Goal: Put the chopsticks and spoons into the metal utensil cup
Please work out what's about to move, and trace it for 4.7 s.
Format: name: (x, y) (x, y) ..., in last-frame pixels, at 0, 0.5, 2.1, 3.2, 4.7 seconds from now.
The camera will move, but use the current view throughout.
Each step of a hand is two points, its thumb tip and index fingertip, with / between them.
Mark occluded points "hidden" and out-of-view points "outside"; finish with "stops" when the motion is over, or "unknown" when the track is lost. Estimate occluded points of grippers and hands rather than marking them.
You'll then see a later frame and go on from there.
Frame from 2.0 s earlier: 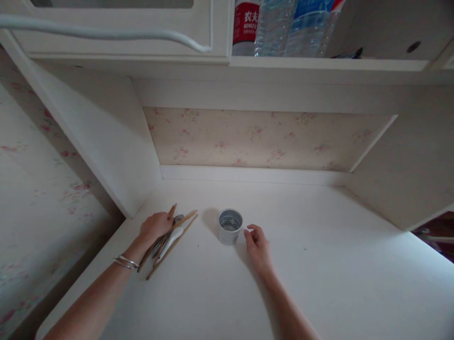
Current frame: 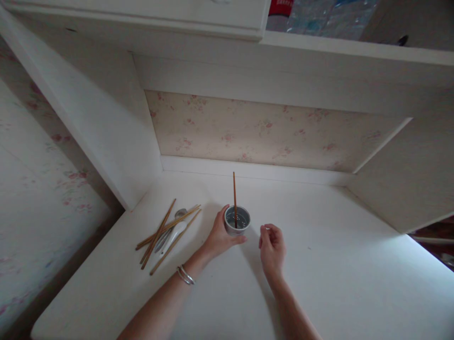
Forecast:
wooden chopstick: (153, 242) (153, 242) (247, 183) (239, 200) (245, 200)
left hand: (246, 239)/(228, 205) (241, 241)/(236, 216) (243, 240)/(237, 213) (244, 241)/(237, 214) (177, 217)/(170, 223)
right hand: (263, 228)/(264, 228) (163, 243)/(160, 243) (238, 193)/(238, 189) (239, 206)/(235, 207) (234, 236)/(239, 215)

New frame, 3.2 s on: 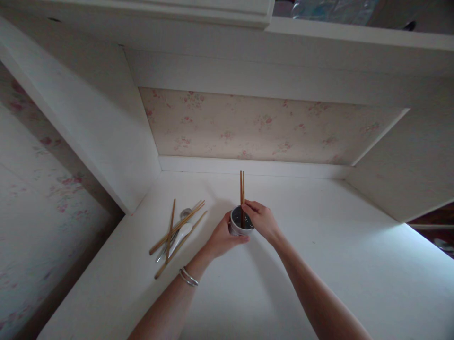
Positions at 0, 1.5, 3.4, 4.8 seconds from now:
brown wooden chopstick: (170, 230) (169, 231) (248, 199) (244, 200)
left hand: (250, 240)/(241, 212) (179, 218)/(173, 224) (248, 197)/(247, 203) (254, 238)/(246, 212)
right hand: (243, 204)/(239, 205) (240, 235)/(243, 213) (240, 235)/(245, 211) (240, 225)/(241, 212)

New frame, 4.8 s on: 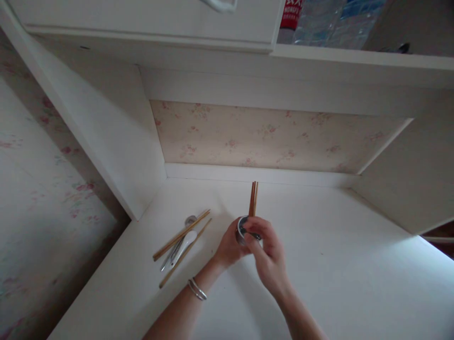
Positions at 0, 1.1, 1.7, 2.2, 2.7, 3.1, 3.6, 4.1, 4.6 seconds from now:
light bamboo chopstick: (181, 233) (183, 237) (190, 230) (264, 192) (260, 210) (255, 210) stops
left hand: (261, 248)/(252, 221) (257, 252)/(249, 221) (258, 253)/(247, 223) (260, 252)/(250, 223) (261, 252)/(250, 222) (260, 251)/(249, 222) (260, 251)/(249, 221) (263, 253)/(253, 224) (226, 232)/(226, 225)
right hand: (247, 235)/(247, 221) (187, 225)/(192, 229) (195, 215)/(194, 214) (263, 190)/(260, 189) (260, 206)/(256, 206) (255, 208)/(251, 212) (254, 212)/(250, 214) (247, 249)/(254, 219) (246, 246)/(252, 223)

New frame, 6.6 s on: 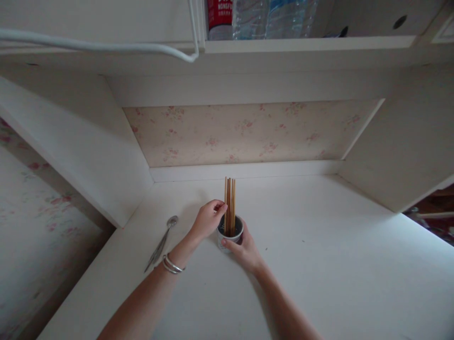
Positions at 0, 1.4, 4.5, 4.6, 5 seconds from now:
light bamboo chopstick: (170, 256) (170, 256) (190, 234) (209, 214) (252, 195)
left hand: (226, 205)/(227, 207) (234, 247)/(228, 214) unknown
right hand: (222, 241)/(230, 216) (223, 245)/(231, 218) (192, 224)/(191, 224) (209, 210)/(215, 210) (248, 195)/(249, 191)

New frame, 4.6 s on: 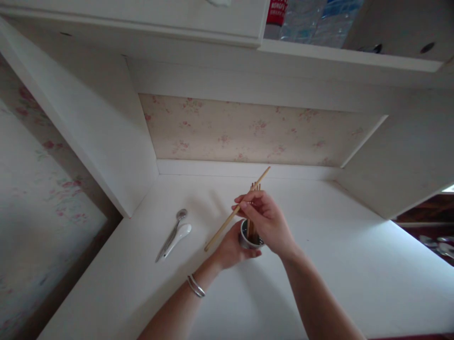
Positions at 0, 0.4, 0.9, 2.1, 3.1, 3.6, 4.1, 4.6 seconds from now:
metal utensil cup: (250, 236) (251, 233) (250, 232) (245, 228) stops
light bamboo chopstick: (238, 208) (273, 193) (257, 208) (249, 203) stops
small round metal spoon: (175, 229) (175, 229) (175, 229) (175, 229) (172, 229) (177, 227) (213, 188) (236, 211)
left hand: (266, 254)/(257, 222) (262, 252)/(252, 222) (261, 251)/(252, 219) (255, 243)/(249, 217) (176, 220)/(174, 223) (180, 215)/(178, 220) (213, 181)/(210, 185) (238, 207)/(236, 209)
right hand: (243, 204)/(246, 204) (272, 193)/(270, 189) (259, 204)/(253, 208) (238, 237)/(245, 212) stops

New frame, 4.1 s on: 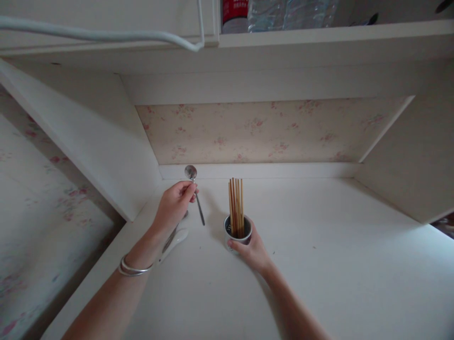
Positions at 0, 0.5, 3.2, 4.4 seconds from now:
small round metal spoon: (196, 193) (225, 215) hidden (227, 216)
oval metal spoon: (166, 238) (166, 238) (221, 199) (240, 222)
left hand: (196, 185)/(196, 189) (227, 211)/(227, 213) (240, 245)/(234, 219) unknown
right hand: (228, 241)/(238, 216) (228, 242)/(237, 215) (218, 196)/(220, 194) (227, 242)/(237, 219)

